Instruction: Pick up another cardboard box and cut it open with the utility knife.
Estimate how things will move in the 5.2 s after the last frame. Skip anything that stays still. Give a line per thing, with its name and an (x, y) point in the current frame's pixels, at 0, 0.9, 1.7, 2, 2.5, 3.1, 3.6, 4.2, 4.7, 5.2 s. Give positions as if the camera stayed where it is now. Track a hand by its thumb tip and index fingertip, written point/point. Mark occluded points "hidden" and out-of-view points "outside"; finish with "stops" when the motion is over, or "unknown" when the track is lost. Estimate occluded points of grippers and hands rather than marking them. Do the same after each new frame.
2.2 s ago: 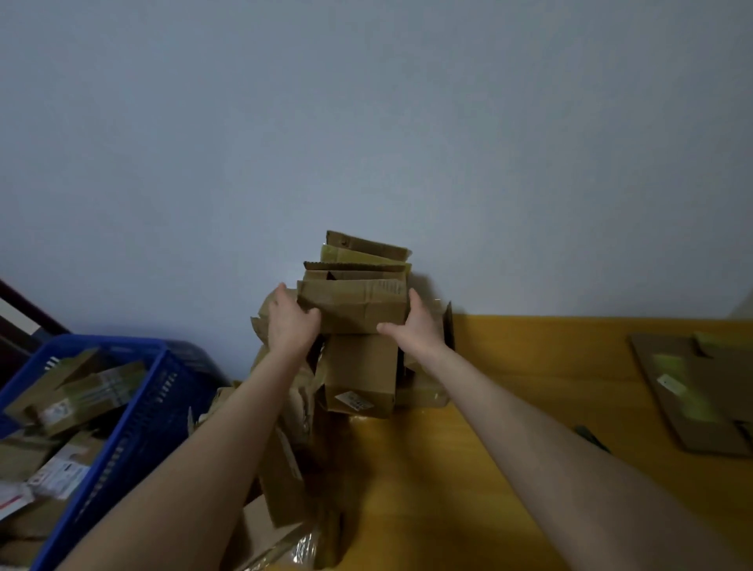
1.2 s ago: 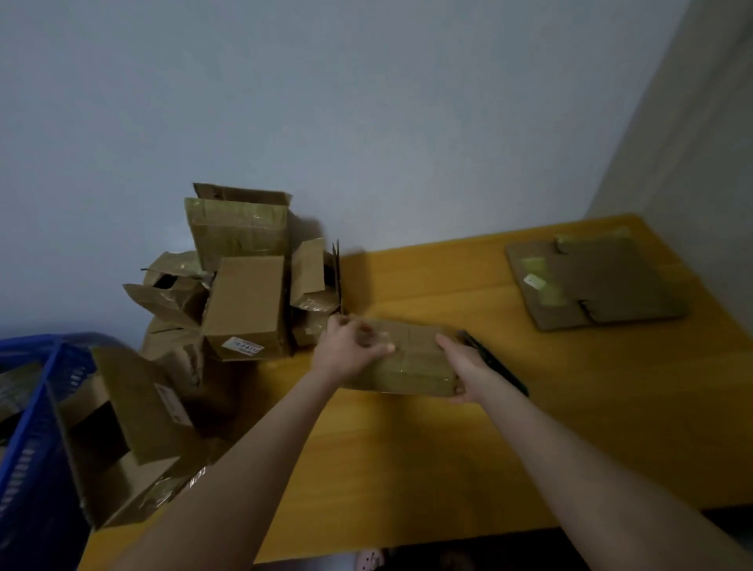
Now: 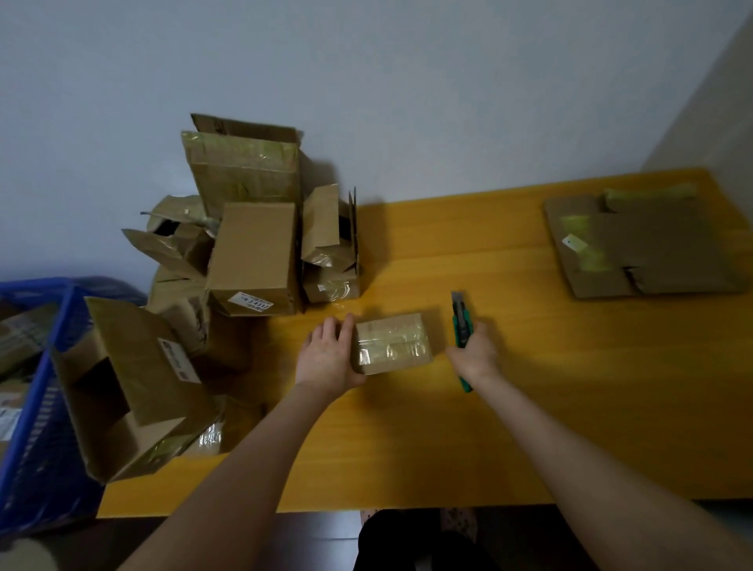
small taped cardboard box with white label: (376, 346) (368, 339) (364, 341) (370, 339) (370, 337) (371, 337) (371, 339) (371, 341) (389, 342) (381, 366)
green utility knife: (462, 338) (426, 341) (443, 345) (442, 353) (451, 356) (449, 350) (447, 360) (453, 386) (437, 360) (447, 344)
left hand: (368, 371)/(350, 308) (380, 375)/(338, 334) (350, 363)/(346, 305) (362, 361)/(360, 303) (367, 360)/(364, 303) (365, 361)/(363, 303) (367, 361)/(363, 304) (366, 362)/(364, 304) (401, 372)/(364, 317) (368, 366)/(387, 318)
right hand: (448, 348)/(470, 331) (408, 337)/(408, 339) (431, 340)/(428, 338) (429, 350)/(426, 347) (446, 369)/(448, 339) (444, 359)/(449, 329) (447, 368)/(450, 338) (449, 398)/(451, 363) (419, 365)/(418, 361) (428, 352)/(432, 346)

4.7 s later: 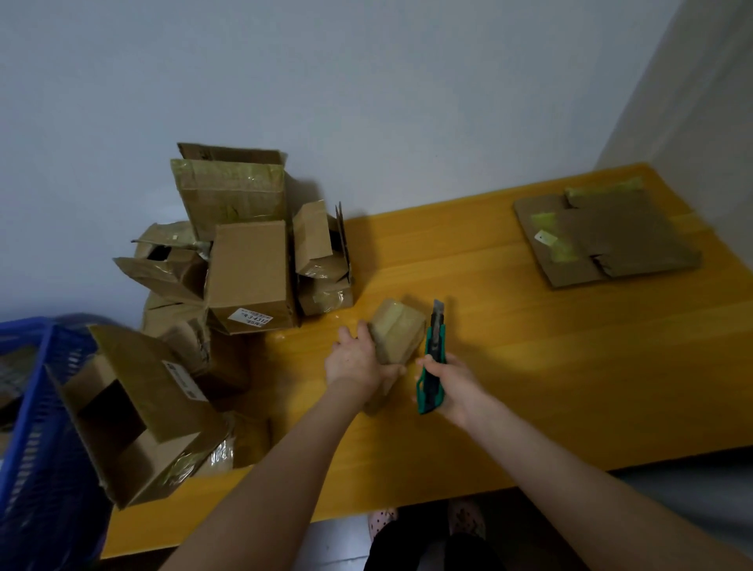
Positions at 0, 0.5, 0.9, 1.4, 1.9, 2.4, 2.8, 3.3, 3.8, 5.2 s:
small taped cardboard box with white label: (388, 343) (384, 366) (388, 369) (364, 379) (368, 360) (367, 371) (370, 369) (383, 379) (393, 383) (387, 359)
green utility knife: (433, 359) (438, 344) (443, 374) (438, 348) (437, 365) (442, 372) (453, 375) (415, 342) (404, 340) (408, 314)
left hand: (403, 370)/(362, 322) (371, 367)/(385, 320) (382, 368)/(420, 327) (377, 394)/(365, 337) (377, 376)/(363, 313) (373, 380)/(360, 326) (380, 377)/(358, 327) (376, 345)/(348, 349) (381, 361)/(349, 341) (374, 335)/(365, 339)
right hand: (420, 361)/(418, 358) (427, 348)/(430, 341) (436, 375)/(436, 370) (432, 348)/(431, 338) (438, 374)/(438, 355) (442, 382)/(443, 357) (452, 384)/(453, 370) (409, 335)/(409, 338) (407, 340)/(403, 334) (406, 319)/(409, 310)

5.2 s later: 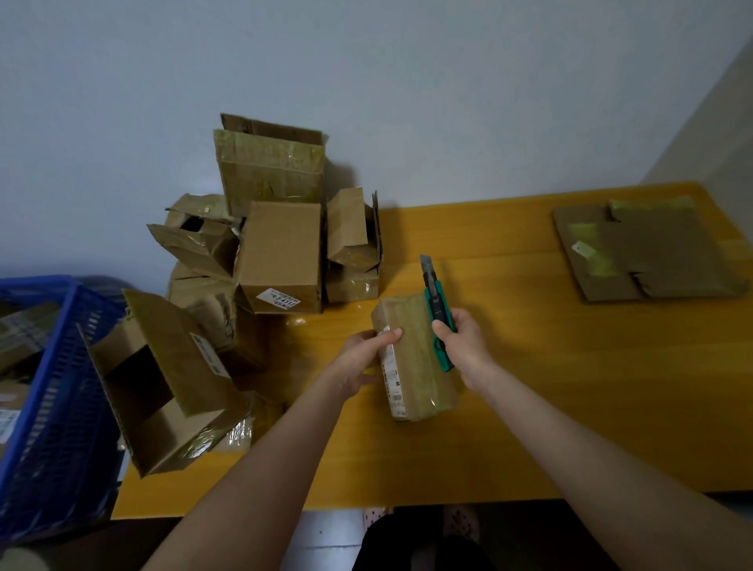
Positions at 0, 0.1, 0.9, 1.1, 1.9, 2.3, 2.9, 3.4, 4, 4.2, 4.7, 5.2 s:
small taped cardboard box with white label: (413, 357) (413, 355) (412, 342) (414, 346) (416, 341) (414, 339) (407, 334) (422, 293) (424, 350) stops
green utility knife: (439, 313) (449, 312) (461, 361) (458, 364) (455, 340) (449, 330) (446, 354) (487, 365) (499, 344) (494, 327) (507, 344) (507, 344)
left hand: (404, 331)/(392, 333) (403, 331)/(391, 330) (404, 326)/(393, 308) (404, 325)/(385, 305) (410, 319)/(380, 302) (407, 319)/(389, 300) (404, 312)/(375, 291) (407, 277)/(393, 264) (410, 325)/(391, 314) (408, 325)/(386, 314) (422, 327)/(388, 307) (400, 329)/(381, 313)
right hand: (437, 317)/(440, 309) (442, 316)/(449, 309) (458, 377)/(469, 337) (457, 382)/(466, 341) (455, 355)/(463, 305) (455, 352)/(459, 304) (461, 376)/(454, 329) (485, 406)/(488, 354) (502, 356)/(511, 351) (460, 338)/(482, 320) (436, 342)/(454, 318) (455, 336)/(455, 327)

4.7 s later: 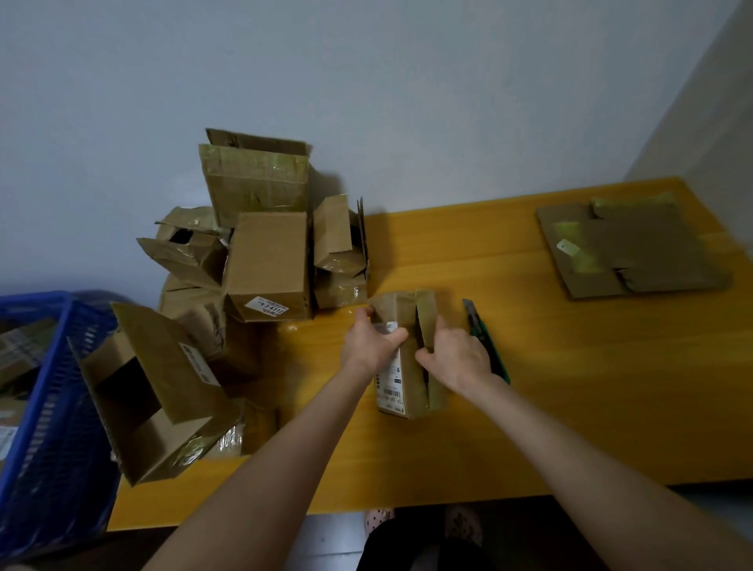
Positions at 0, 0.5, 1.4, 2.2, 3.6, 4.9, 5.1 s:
small taped cardboard box with white label: (407, 354) (409, 356) (405, 348) (402, 366) (389, 362) (379, 365) (363, 374)
green utility knife: (486, 341) (486, 341) (486, 341) (486, 341) (483, 345) (493, 357) (488, 336)
left hand: (407, 329)/(375, 311) (386, 331)/(367, 316) (373, 320)/(373, 316) (379, 306)/(377, 317) (408, 322)/(402, 302) (381, 303)/(379, 305) (371, 303)/(369, 310)
right hand: (422, 343)/(439, 320) (439, 337)/(440, 328) (441, 337)/(435, 334) (426, 350)/(424, 349) (478, 362)/(498, 350) (491, 375)/(480, 340) (496, 359)/(486, 326)

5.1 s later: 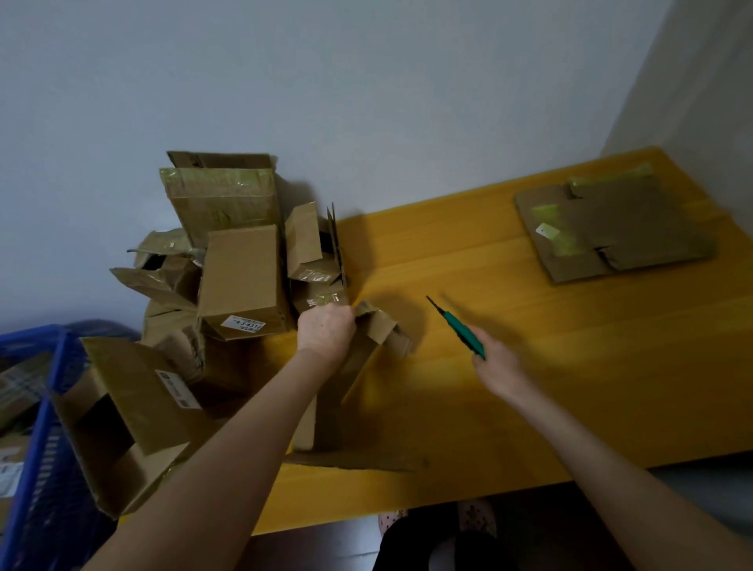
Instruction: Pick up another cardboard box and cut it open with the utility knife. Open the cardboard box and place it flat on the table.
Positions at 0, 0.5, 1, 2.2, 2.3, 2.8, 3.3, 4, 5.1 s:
small taped cardboard box with white label: (344, 383) (337, 399) (347, 401) (351, 378) (358, 377) (359, 332) (405, 358) (394, 368) (384, 374)
green utility knife: (464, 333) (450, 326) (464, 333) stops
left hand: (345, 310)/(345, 317) (351, 307)/(349, 307) (377, 302)/(374, 306) (334, 303)/(330, 310) (334, 300)/(332, 308) (327, 283)/(334, 289) (369, 369)/(384, 349) (345, 372)/(317, 351) (391, 376)/(384, 341)
right hand: (477, 355)/(465, 321) (424, 333)/(445, 304) (399, 307)/(400, 318) (447, 366)/(475, 374) (429, 385)/(452, 391) (430, 410)/(431, 407) (491, 307)/(449, 333) (438, 363)/(443, 348) (394, 370)/(399, 340)

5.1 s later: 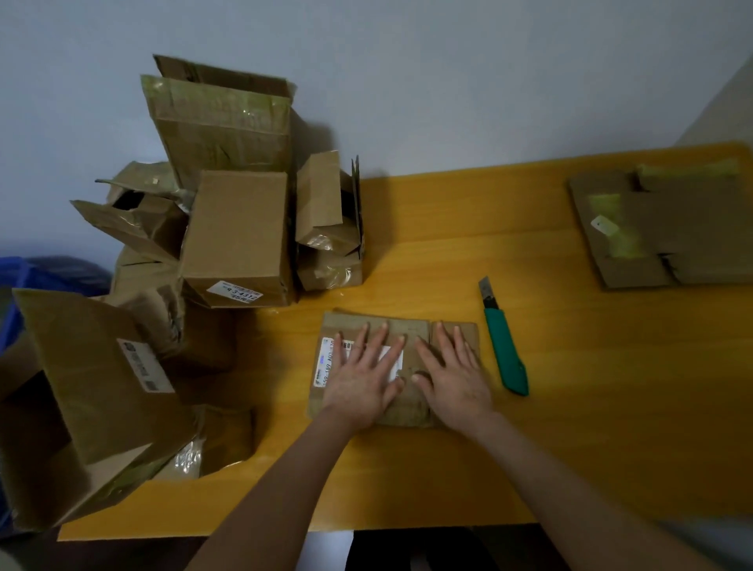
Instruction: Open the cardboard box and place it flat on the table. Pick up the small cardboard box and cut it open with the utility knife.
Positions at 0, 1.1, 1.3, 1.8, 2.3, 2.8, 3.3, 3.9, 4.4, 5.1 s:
small taped cardboard box with white label: (398, 370) (397, 363) (396, 362) (396, 362) (400, 363) (416, 358) (547, 312) (679, 220) (672, 222) (672, 222)
left hand: (405, 374)/(401, 331) (401, 362)/(386, 324) (381, 363)/(373, 322) (393, 362)/(376, 325) (390, 363)/(377, 325) (375, 358)/(340, 322) (478, 303)/(472, 295) (639, 210)/(621, 198) (507, 254)/(490, 227) (358, 255)/(348, 188)
right hand: (411, 368)/(417, 331) (398, 355)/(406, 316) (398, 349)/(406, 312) (397, 357)/(406, 319) (418, 356)/(427, 317) (477, 353)/(486, 323) (670, 297)/(697, 263) (687, 240)/(706, 211) (571, 232)/(575, 206) (436, 317)/(459, 281)

